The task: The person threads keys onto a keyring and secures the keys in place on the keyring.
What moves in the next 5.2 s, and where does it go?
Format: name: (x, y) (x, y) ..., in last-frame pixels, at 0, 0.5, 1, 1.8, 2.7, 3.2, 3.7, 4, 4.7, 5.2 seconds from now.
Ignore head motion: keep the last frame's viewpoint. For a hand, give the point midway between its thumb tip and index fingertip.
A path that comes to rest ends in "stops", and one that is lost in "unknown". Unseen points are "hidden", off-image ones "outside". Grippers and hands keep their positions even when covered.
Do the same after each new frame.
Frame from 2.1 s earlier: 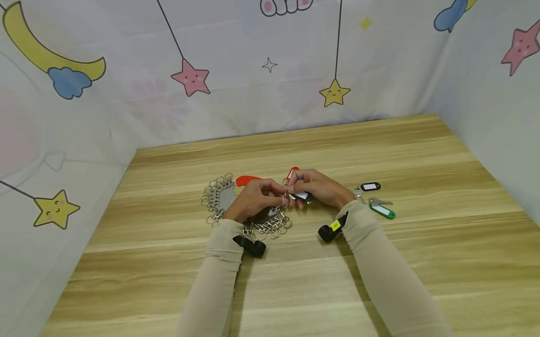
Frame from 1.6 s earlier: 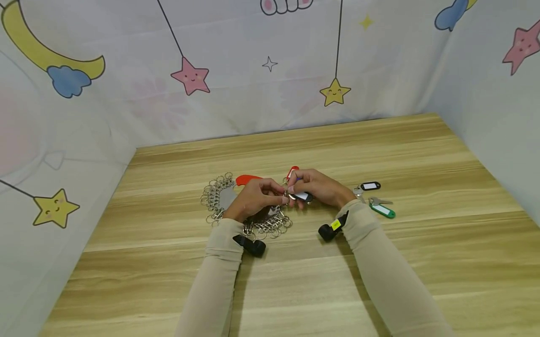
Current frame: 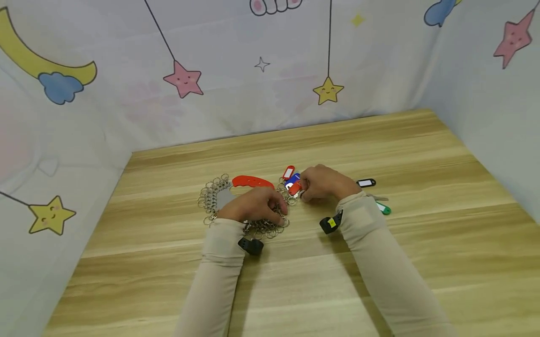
key with black tag: (364, 183) (364, 183) (364, 183) (363, 148) (302, 197) (299, 196) (298, 198) (295, 198) stops
left hand: (280, 218) (279, 213) (282, 199) (279, 197) (280, 195) (279, 195) stops
right hand: (300, 195) (319, 170) (356, 177) (352, 139) (286, 193) (283, 194) (281, 194) (280, 194) stops

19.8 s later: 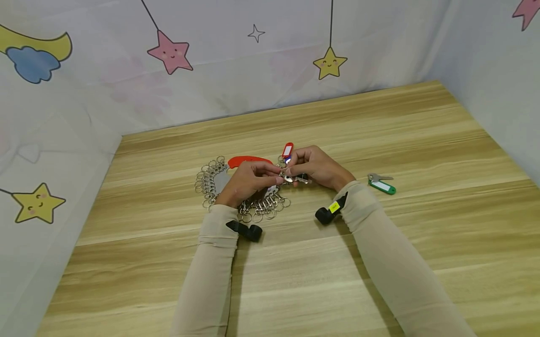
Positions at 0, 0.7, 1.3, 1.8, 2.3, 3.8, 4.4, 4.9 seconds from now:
key with black tag: (296, 179) (297, 180) (296, 181) (296, 180) (306, 181) (313, 172) stops
key with green tag: (381, 183) (381, 183) (381, 183) (381, 183) (381, 183) hidden (378, 182) (369, 176)
left hand: (278, 177) (278, 177) (279, 177) (279, 178) (277, 185) (285, 199) (285, 196) (283, 184)
right hand: (284, 172) (283, 173) (282, 175) (282, 172) (292, 178) (328, 153) (375, 178) (361, 176)

